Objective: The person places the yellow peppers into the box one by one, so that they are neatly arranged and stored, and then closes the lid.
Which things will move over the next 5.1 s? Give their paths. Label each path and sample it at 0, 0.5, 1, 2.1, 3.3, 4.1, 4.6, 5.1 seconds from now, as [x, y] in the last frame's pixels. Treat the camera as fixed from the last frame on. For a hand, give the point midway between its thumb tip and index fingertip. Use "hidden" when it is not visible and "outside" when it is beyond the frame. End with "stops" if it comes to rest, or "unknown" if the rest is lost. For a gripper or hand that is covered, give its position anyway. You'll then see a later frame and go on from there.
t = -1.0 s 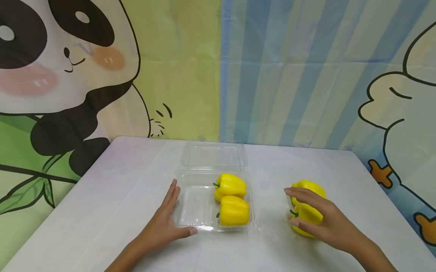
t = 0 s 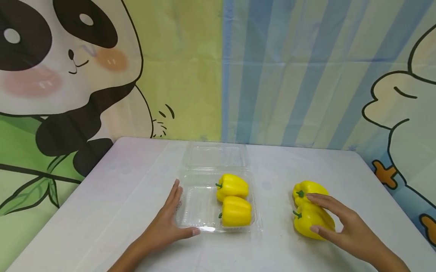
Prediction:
yellow bell pepper: [314, 220] [312, 222] [310, 223] [307, 226] [296, 217] [280, 206] [268, 208] [255, 209]
right hand: [307, 213] [304, 217] [299, 220] [295, 223] [287, 213] [278, 205] [266, 209] [254, 207]

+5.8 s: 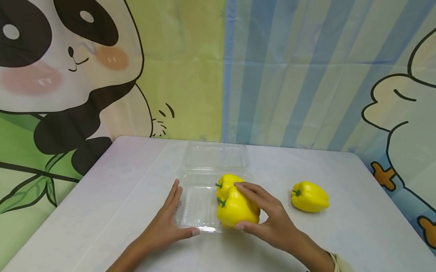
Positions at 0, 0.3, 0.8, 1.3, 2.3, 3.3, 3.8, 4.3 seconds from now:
yellow bell pepper: [239, 209] [234, 208] [223, 207] [209, 207] [199, 209] [203, 211] stops
right hand: [236, 207] [231, 207] [217, 208] [205, 208] [194, 208] stops

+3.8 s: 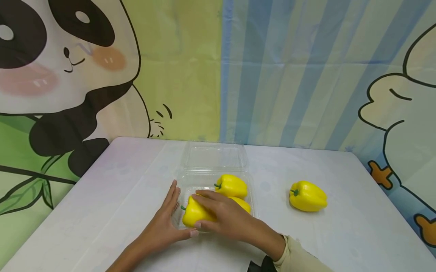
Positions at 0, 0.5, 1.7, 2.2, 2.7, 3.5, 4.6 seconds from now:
right hand: [191, 210] [193, 210] [194, 209] [195, 209] [197, 206] [199, 205] [228, 191]

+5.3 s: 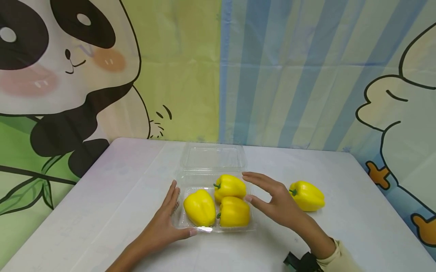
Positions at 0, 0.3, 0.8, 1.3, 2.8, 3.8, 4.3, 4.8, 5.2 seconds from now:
yellow bell pepper: [307, 196] [307, 196] [307, 196] [307, 196] [307, 196] [304, 196] [303, 195] [296, 189] [289, 184]
right hand: [243, 188] [250, 187] [261, 182] [270, 178] [292, 187] [290, 189] [289, 188] [284, 179] [279, 176]

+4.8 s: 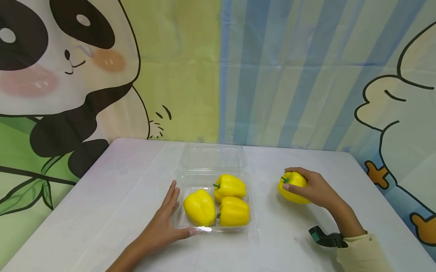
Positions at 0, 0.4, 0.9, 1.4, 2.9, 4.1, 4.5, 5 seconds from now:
yellow bell pepper: [296, 188] [289, 184] [281, 179] [271, 175] [212, 173] [194, 182] [193, 178] [194, 179]
right hand: [284, 179] [279, 176] [274, 171] [264, 168] [201, 171] [181, 179] [181, 174] [188, 176]

